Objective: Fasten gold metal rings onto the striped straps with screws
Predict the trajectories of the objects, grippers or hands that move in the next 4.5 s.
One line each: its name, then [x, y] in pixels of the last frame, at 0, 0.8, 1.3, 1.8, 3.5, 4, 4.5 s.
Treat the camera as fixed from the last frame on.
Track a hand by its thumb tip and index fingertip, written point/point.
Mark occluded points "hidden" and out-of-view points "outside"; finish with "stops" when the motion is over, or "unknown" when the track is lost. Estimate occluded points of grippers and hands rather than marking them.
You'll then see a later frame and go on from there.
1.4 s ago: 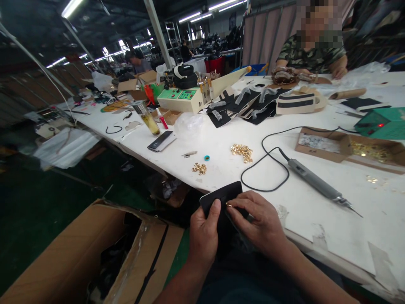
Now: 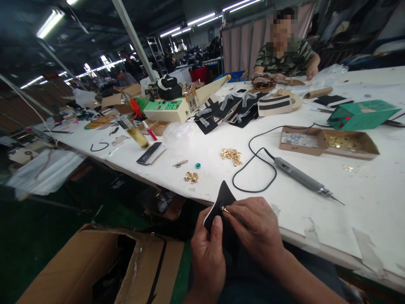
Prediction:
beige and black striped bag panel: [225, 221] [251, 243] [268, 257] [264, 243] [255, 205] hidden hidden

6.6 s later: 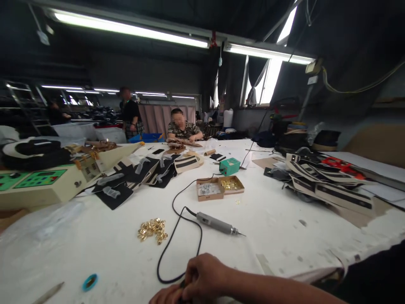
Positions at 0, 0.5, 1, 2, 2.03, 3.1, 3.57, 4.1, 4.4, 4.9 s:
gray corded electric screwdriver: [216, 224] [213, 227] [222, 209] [196, 250] [196, 250] [192, 257] [204, 228] [234, 233] stops
right hand: [184, 303]/[185, 288] [218, 233]/[217, 223] [221, 201]/[215, 209] [175, 277]/[186, 277] [174, 279]/[185, 278] [171, 294]/[181, 285] [203, 239]/[203, 225] outside outside outside

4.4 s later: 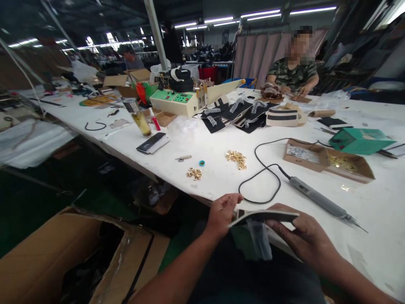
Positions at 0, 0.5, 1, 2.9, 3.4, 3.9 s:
beige and black striped bag panel: [261, 221] [207, 229] [203, 227] [236, 207] [245, 207] [271, 222]
gold metal ring: hidden hidden [198, 177] [234, 203] hidden hidden
left hand: [235, 197]/[244, 198] [194, 215]/[197, 213] [188, 213]/[192, 213] unknown
right hand: [269, 224]/[263, 223] [202, 184]/[203, 184] [199, 179]/[199, 180] [235, 223]/[238, 207] [249, 223]/[245, 210] [280, 228]/[265, 216]

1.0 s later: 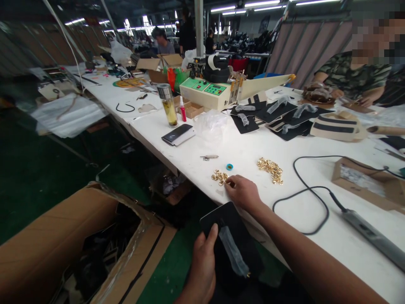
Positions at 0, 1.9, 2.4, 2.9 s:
beige and black striped bag panel: [233, 245] [296, 244] [303, 244] [352, 282]
gold metal ring: [226, 181] [294, 239] hidden hidden
right hand: [227, 184]/[226, 185] [293, 265]/[302, 247] [308, 267]/[304, 248] outside/[347, 273]

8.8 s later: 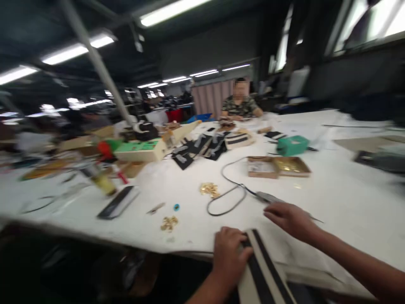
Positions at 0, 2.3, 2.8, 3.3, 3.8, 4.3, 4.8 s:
beige and black striped bag panel: [263, 272] hidden hidden [270, 293] [280, 302] stops
left hand: [253, 245]/[251, 241] [255, 244]/[253, 245] [257, 247]/[254, 244] [260, 255]/[253, 243] [259, 250]/[252, 239] stops

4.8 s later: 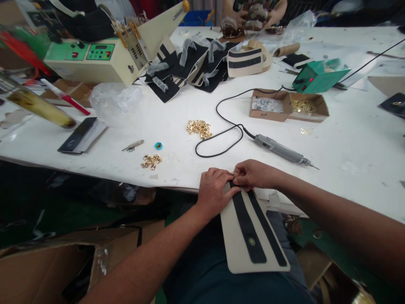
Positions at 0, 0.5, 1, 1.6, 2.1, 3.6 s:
gray corded electric screwdriver: [282, 150] [281, 149] [298, 123] [249, 155] [238, 157] [226, 176]
right hand: [236, 184]/[238, 183] [273, 155]/[278, 145] [299, 128]/[282, 135] [238, 160]/[247, 169] [233, 166]/[242, 171] [232, 177]/[238, 173]

